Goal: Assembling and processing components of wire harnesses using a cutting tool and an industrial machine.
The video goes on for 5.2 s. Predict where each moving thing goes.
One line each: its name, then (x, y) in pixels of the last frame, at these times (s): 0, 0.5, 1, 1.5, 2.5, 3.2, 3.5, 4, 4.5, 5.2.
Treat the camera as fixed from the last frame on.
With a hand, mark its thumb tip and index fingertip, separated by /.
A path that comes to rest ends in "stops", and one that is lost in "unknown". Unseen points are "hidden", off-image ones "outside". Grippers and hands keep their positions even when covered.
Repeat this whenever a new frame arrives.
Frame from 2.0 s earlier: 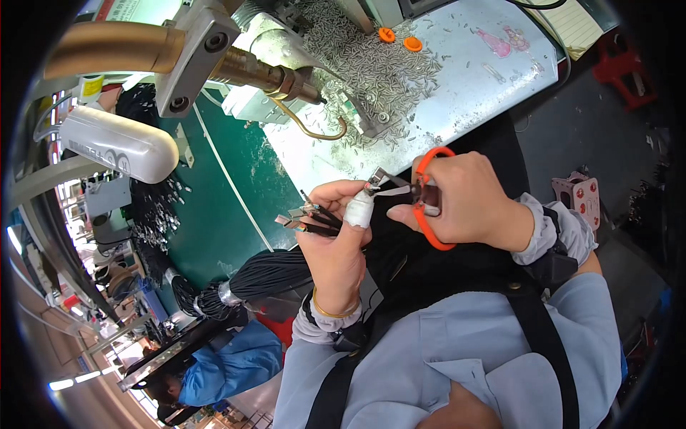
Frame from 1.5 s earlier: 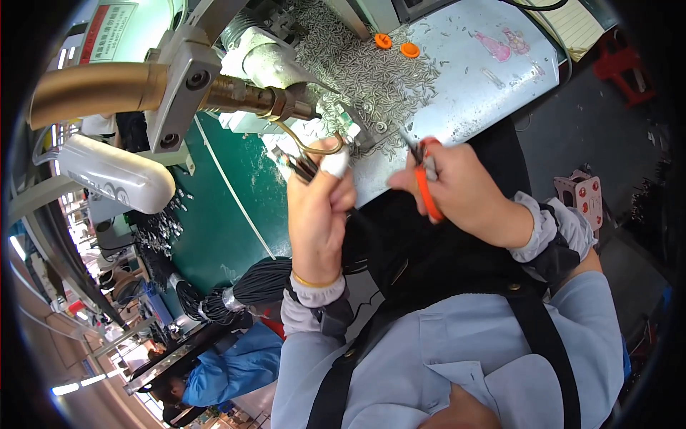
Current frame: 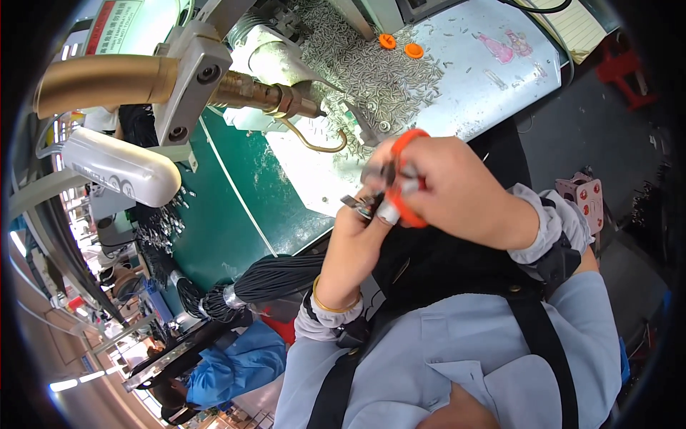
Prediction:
orange-handled scissors: (399, 177) (421, 224) (419, 211) (426, 192) (371, 97) (374, 102) (436, 113) (420, 192) (434, 204) (430, 217)
few black cables with metal plugs: (367, 208) (347, 224) (368, 227) (330, 220) (324, 172) (320, 174) (333, 203) (359, 215) (338, 232) (340, 224)
left hand: (387, 196)/(393, 176) (378, 201)/(365, 185) (382, 200)/(377, 190) (367, 201)/(357, 188) (323, 132)/(330, 129) (330, 139)/(335, 135) (339, 172)/(352, 156) (373, 213)/(370, 180) (364, 223)/(357, 197) (365, 213)/(374, 194)
right hand: (387, 177)/(380, 165) (403, 189)/(391, 175) (401, 193)/(400, 184) (401, 210)/(419, 197) (353, 115)/(376, 122) (361, 120)/(373, 123) (413, 121)/(428, 119) (392, 180)/(382, 161) (402, 203)/(389, 196) (404, 198)/(394, 186)

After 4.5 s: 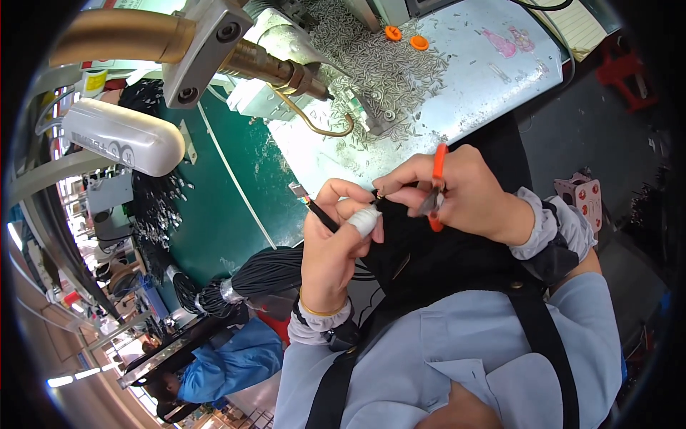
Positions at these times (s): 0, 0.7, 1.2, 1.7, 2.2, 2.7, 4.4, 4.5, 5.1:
orange-handled scissors: (436, 195) (433, 208) (433, 225) (408, 202) (389, 92) (368, 91) (434, 186) (435, 194) (444, 187)
few black cables with metal plugs: (339, 223) (341, 215) (341, 222) (324, 225) (326, 166) (322, 164) (348, 209) (348, 212) (343, 204)
left hand: (365, 214)/(358, 188) (366, 203)/(376, 184) (379, 206)/(370, 192) (359, 197)/(350, 186) (336, 122)/(337, 123) (333, 130)/(327, 130) (378, 196)/(364, 183) (379, 196)/(365, 184) (373, 197)/(364, 181)
right hand: (404, 194)/(391, 187) (406, 189)/(397, 176) (404, 197)/(399, 183) (400, 213)/(428, 204) (372, 107)/(391, 117) (360, 107)/(377, 108) (397, 191)/(393, 176) (398, 190)/(394, 177) (395, 191)/(409, 182)

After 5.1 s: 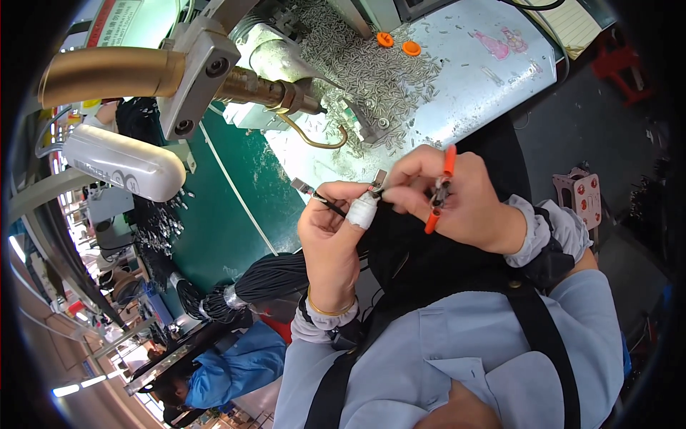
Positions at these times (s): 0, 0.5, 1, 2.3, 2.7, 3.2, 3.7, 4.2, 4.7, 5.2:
orange-handled scissors: (439, 193) (408, 202) (399, 103) (397, 150) (424, 224) (428, 231) (435, 171) (431, 184) (411, 201) (424, 162)
few black cables with metal plugs: (341, 211) (336, 206) (328, 175) (372, 194) (376, 222) (355, 206) (356, 207) (358, 207) (349, 212) (342, 189)
left hand: (370, 204)/(361, 188) (363, 196)/(354, 181) (329, 133)/(327, 125) (379, 198)/(386, 183) (372, 207)/(371, 176) (369, 210)/(362, 183) (376, 205)/(361, 178) (373, 205)/(362, 182) (368, 207)/(354, 186) (336, 145)/(331, 132)
right hand: (392, 199)/(406, 189) (396, 217)/(424, 204) (375, 125)/(395, 130) (392, 152)/(398, 139) (401, 180)/(396, 170) (406, 190)/(396, 181) (394, 183)/(391, 179) (401, 183)/(401, 180) (395, 222)/(420, 198) (390, 169)/(406, 175)

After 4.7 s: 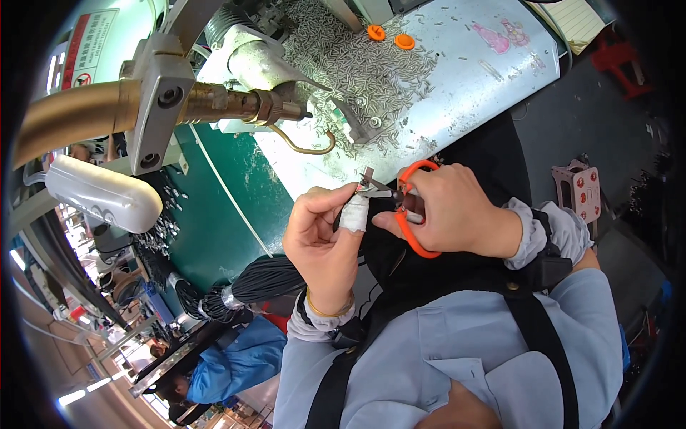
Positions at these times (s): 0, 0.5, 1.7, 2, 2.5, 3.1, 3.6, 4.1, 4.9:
orange-handled scissors: (405, 202) (419, 163) (379, 104) (450, 234) (365, 263) (208, 267) (201, 257) (284, 289) (265, 225)
few black cables with metal plugs: (341, 217) (333, 192) (333, 193) hidden hidden hidden hidden hidden hidden
large tied bundle of black cables: (260, 282) (260, 282) (260, 282) (260, 282) (251, 308) (224, 422) (228, 350) (169, 245) (211, 192)
left hand: (360, 211)/(345, 190) (326, 147)/(321, 133) (335, 162)/(333, 148) (239, 250)/(213, 252) (258, 283)/(257, 276) outside (274, 402)/(261, 402) (138, 311)/(120, 320) (166, 235)/(172, 236)
right hand: (389, 224)/(415, 199) (382, 171)/(399, 176) (364, 120)/(378, 126) (411, 244)/(415, 235) (351, 277)/(359, 268) (184, 259)/(206, 279) (177, 255)/(191, 259) (258, 269)/(247, 268) (262, 222)/(258, 221)

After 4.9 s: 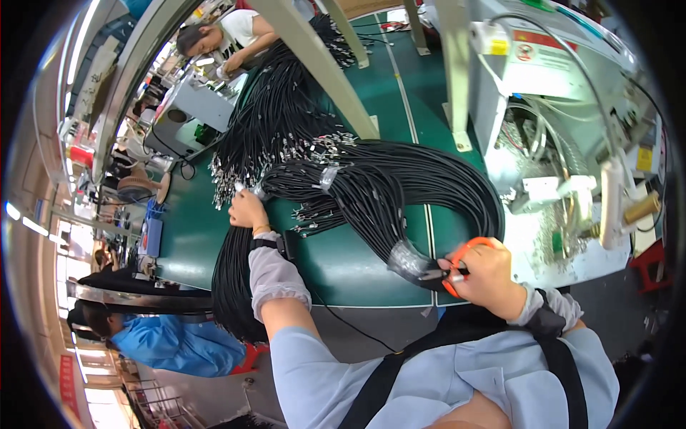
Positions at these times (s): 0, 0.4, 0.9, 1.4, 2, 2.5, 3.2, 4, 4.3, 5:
orange-handled scissors: (457, 270) (458, 274) (456, 278) (443, 266) (501, 293) (467, 266) (422, 292) (434, 310) (444, 299) (473, 245)
large tied bundle of black cables: (359, 198) (362, 192) (357, 186) (370, 187) (360, 198) (350, 222) (345, 199) (353, 201) (361, 194) (365, 200)
left hand: (242, 190)/(243, 196) (251, 165)/(254, 173) (188, 164)/(199, 158) (298, 116)/(296, 114) (449, 282)/(441, 243) (402, 299)/(395, 272) (316, 177)/(425, 155) (398, 178)/(455, 151) (353, 116)/(436, 103) (420, 256)/(425, 239)
right hand: (450, 266)/(456, 264) (452, 266)/(457, 266) (453, 270)/(452, 270) (438, 262)/(443, 261) (486, 281)/(474, 285) (465, 238)/(426, 242) (399, 326)/(409, 263) (414, 344)/(428, 305) (419, 327)/(438, 292) (471, 231)/(451, 235)

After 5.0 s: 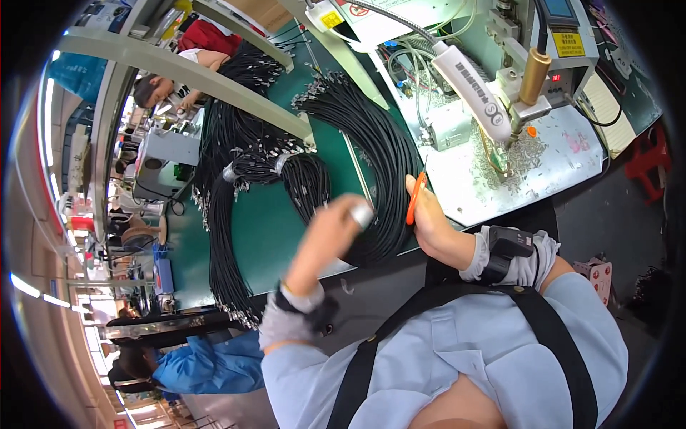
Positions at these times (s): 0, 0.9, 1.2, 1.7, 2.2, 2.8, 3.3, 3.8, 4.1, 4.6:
orange-handled scissors: (416, 193) (469, 240) (474, 237) (455, 246) (405, 219) (377, 199) (382, 205) (414, 299) (414, 278) (466, 264)
handful of black cables with metal plugs: hidden hidden (377, 158) (362, 147) (356, 172) (250, 293) (298, 311) (316, 282) (354, 271) (393, 284)
left hand: (361, 215)/(364, 199) (399, 201)/(385, 180) (386, 195)/(360, 175) (366, 172)/(344, 140) (363, 144)/(376, 153) (177, 297)/(181, 291) (219, 302)/(217, 290) (238, 259)/(236, 240) (353, 266)/(329, 222) (323, 266)/(319, 240)
right hand: (407, 180)/(392, 190) (456, 237)/(439, 239) (463, 231)/(445, 239) (440, 252)/(430, 240) (381, 226)/(378, 213) (366, 209)/(379, 197) (361, 210)/(371, 199) (401, 318)/(401, 300) (389, 293)/(393, 275) (426, 266)/(415, 254)

